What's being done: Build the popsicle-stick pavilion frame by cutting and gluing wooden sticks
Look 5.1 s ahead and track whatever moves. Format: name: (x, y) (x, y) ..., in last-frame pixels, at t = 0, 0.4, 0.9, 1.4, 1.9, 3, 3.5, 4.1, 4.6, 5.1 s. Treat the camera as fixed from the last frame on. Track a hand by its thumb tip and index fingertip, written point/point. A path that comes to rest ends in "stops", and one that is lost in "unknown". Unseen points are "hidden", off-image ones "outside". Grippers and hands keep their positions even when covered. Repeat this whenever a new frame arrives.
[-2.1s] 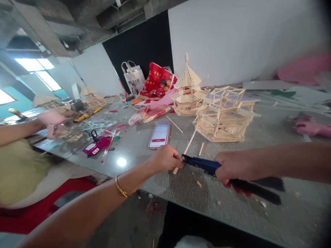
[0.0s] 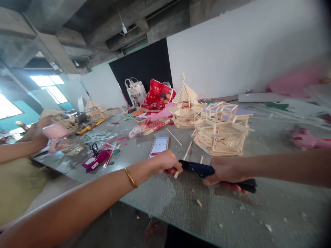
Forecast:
dark blue cutting pliers: (212, 172) (219, 173) (255, 180) (246, 189) (219, 161) (220, 160) (216, 164) (239, 176) (266, 199) (260, 200)
long wooden stick: (184, 158) (189, 140) (189, 140) (183, 139) (184, 153) (184, 147) (193, 155) (189, 150) (183, 148) (194, 164)
short wooden stick: (176, 174) (174, 162) (183, 145) (182, 156) (192, 167) (192, 163) (201, 172) (190, 160) (186, 159) (192, 181)
left hand: (183, 171)/(178, 170) (180, 161)/(175, 163) (191, 142)/(187, 145) (184, 152)/(182, 153) (199, 168)/(197, 167) (198, 165)/(197, 165) (209, 174)/(209, 179) (194, 161)/(193, 163) (190, 158)/(188, 161) (199, 177)/(193, 181)
right hand: (205, 182)/(223, 183) (213, 183)/(230, 185) (248, 185)/(268, 201) (247, 199)/(264, 213) (209, 179)/(214, 179) (211, 178)/(213, 176) (209, 185)/(211, 181) (231, 191)/(234, 197) (255, 202)/(269, 226) (266, 216)/(273, 226)

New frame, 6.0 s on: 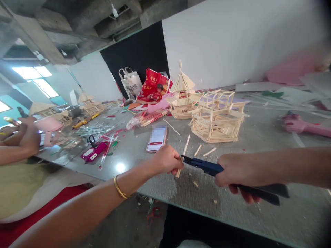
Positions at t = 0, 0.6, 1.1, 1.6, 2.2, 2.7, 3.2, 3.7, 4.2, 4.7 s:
dark blue cutting pliers: (220, 173) (218, 167) (219, 165) (212, 159) (210, 157) (215, 154) (221, 150) (265, 163) (251, 166) (212, 140)
long wooden stick: (183, 155) (183, 154) (185, 154) (183, 151) (182, 150) (187, 146) (192, 142) (196, 138) (186, 134) (190, 142)
short wooden stick: (178, 172) (177, 169) (178, 167) (177, 163) (177, 159) (178, 155) (178, 149) (181, 145) (183, 142) (197, 153)
left hand: (183, 166)/(178, 172) (184, 164)/(178, 169) (184, 164)/(179, 168) (184, 160)/(181, 160) (184, 157)/(180, 158) (183, 155)/(181, 156) (182, 147)/(176, 153) (198, 142)/(194, 146) (188, 139)/(185, 141) (200, 151)/(195, 154)
right hand: (224, 186)/(234, 191) (220, 177)/(227, 180) (220, 174)/(227, 177) (212, 171)/(222, 171) (203, 161)/(221, 166) unknown

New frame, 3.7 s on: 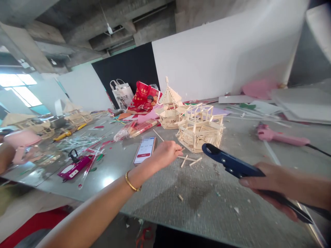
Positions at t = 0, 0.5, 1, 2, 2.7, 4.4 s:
dark blue cutting pliers: (241, 171) (229, 175) (192, 151) (215, 171) (231, 181) (226, 186)
long wooden stick: (182, 149) (172, 145) (173, 154) (169, 152) stops
short wooden stick: (167, 156) (170, 153) (179, 165) (169, 158) (171, 161) (167, 158)
left hand: (183, 152)/(181, 156) (174, 150)/(172, 151) (181, 162)/(178, 166) (171, 156)/(170, 159) (174, 158)/(171, 161) (170, 159)/(170, 161)
right hand: (237, 178)/(264, 194) (225, 187)/(251, 202) (179, 171)/(187, 171) (210, 184)/(221, 196) (231, 191)/(240, 204) (229, 196)/(234, 201)

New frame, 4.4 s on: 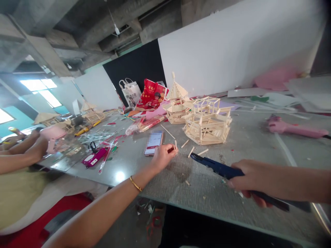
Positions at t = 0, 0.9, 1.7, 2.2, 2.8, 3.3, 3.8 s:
dark blue cutting pliers: (230, 174) (228, 167) (216, 163) (213, 158) (207, 152) hidden hidden
long wooden stick: (176, 146) (178, 148) (183, 155) (182, 153) (179, 148) (176, 149) hidden
short wooden stick: (174, 149) (176, 154) (179, 164) (179, 161) (175, 156) stops
left hand: (177, 150)/(177, 153) (183, 152)/(179, 156) (184, 162)/(181, 163) (182, 160)/(180, 162) (179, 156)/(177, 155) (176, 155)/(175, 154) (176, 154)/(175, 155)
right hand: (233, 182)/(238, 187) (228, 173)/(236, 180) (217, 171)/(228, 181) (216, 168)/(226, 173) (211, 163)/(219, 164) unknown

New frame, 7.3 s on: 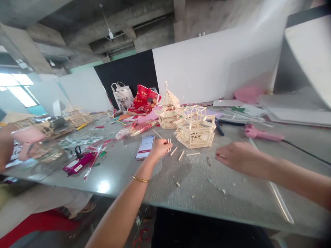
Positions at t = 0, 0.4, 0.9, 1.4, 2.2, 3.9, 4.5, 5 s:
roofless hexagonal stick pavilion frame: (195, 128) (195, 128) (195, 128) (195, 128) (194, 130) (198, 137) stops
short wooden stick: (169, 142) (176, 147) (176, 141) (187, 139) (184, 140) (169, 135) (169, 135) (164, 132)
left hand: (172, 146)/(170, 150) (179, 151)/(174, 153) (181, 141)/(181, 143) (189, 136)/(189, 140) (191, 141)/(191, 141) (175, 133)/(176, 137) (173, 133)/(174, 136) (167, 130)/(168, 131)

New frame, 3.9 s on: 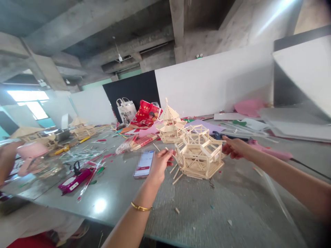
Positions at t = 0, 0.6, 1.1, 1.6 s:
short wooden stick: (169, 152) (168, 151) (164, 149) (163, 145)
left hand: (175, 151)/(176, 154) (173, 150)/(174, 153) (166, 146)/(168, 148) (163, 143)/(164, 142)
right hand: (222, 138)/(223, 151) (219, 139)/(223, 154) (220, 143)/(222, 155) (220, 134)/(226, 144)

